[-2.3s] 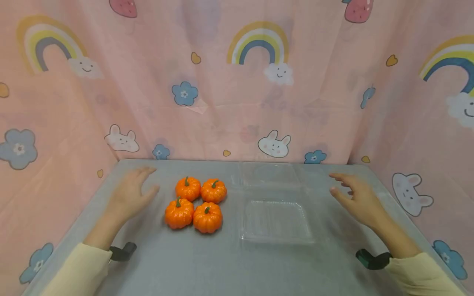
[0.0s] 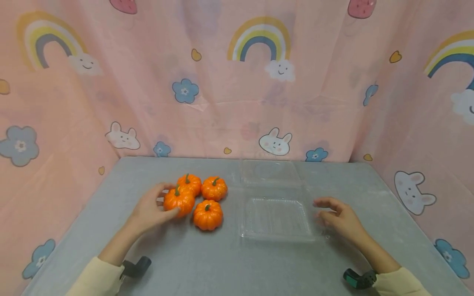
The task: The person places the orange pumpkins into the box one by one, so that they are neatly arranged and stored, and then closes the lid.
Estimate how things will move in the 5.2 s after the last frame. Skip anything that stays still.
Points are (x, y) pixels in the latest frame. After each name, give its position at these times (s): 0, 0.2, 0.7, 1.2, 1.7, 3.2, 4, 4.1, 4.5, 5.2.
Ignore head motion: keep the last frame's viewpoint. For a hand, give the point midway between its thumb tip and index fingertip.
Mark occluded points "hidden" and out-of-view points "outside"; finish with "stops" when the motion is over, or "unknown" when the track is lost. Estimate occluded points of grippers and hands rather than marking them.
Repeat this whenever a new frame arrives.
small orange pumpkin: (179, 201) (184, 196) (206, 189) (230, 189) (250, 195) (292, 216) (300, 221) stops
left hand: (186, 197) (191, 192) (213, 185) (236, 185) (256, 191) (298, 211) (306, 217) stops

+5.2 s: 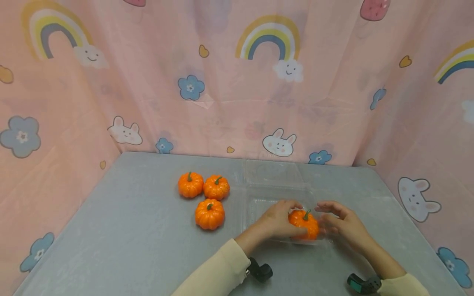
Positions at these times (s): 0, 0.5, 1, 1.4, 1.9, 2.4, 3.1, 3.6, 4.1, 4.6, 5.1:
left hand: (310, 219) (305, 209) (290, 204) (277, 201) (257, 200) (236, 200) (220, 205) stops

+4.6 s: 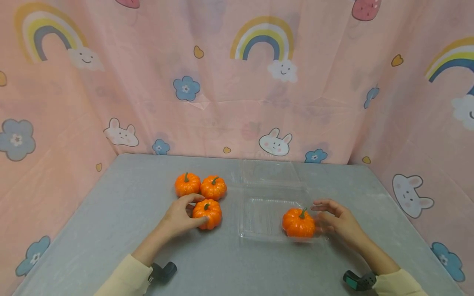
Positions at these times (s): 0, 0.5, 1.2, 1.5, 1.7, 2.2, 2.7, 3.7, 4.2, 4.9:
small orange pumpkin: (207, 214) (209, 212) (226, 207) (236, 205) (243, 205) (258, 209) (265, 214) (267, 221) stops
left hand: (214, 209) (215, 206) (232, 201) (242, 200) (248, 199) (265, 202) (273, 208) (275, 217) stops

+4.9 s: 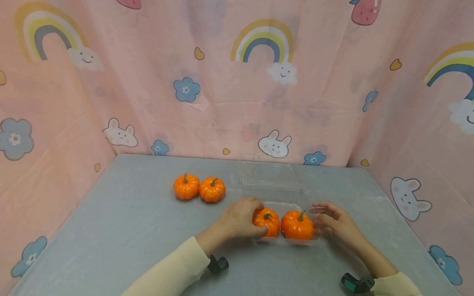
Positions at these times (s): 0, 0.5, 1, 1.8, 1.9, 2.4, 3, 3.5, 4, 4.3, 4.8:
left hand: (271, 217) (273, 207) (254, 195) (217, 180) (213, 178) (197, 174) (189, 177) (190, 180) stops

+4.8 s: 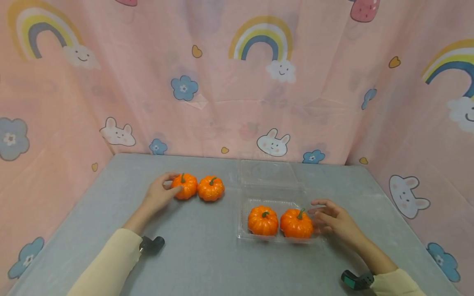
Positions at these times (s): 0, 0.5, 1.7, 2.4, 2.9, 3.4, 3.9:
small orange pumpkin: (184, 186) (182, 183) (191, 171) (222, 168) (243, 166) (260, 172) (273, 178)
left hand: (188, 181) (186, 177) (194, 166) (225, 162) (247, 159) (266, 166) (280, 174)

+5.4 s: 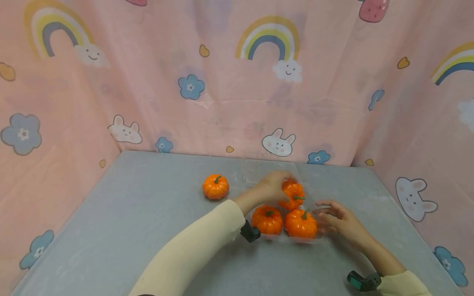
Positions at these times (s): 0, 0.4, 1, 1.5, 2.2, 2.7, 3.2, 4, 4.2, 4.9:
left hand: (300, 192) (301, 192) (302, 194) (303, 196) (305, 196) (304, 196) (302, 195) (285, 186) (274, 180) (243, 171)

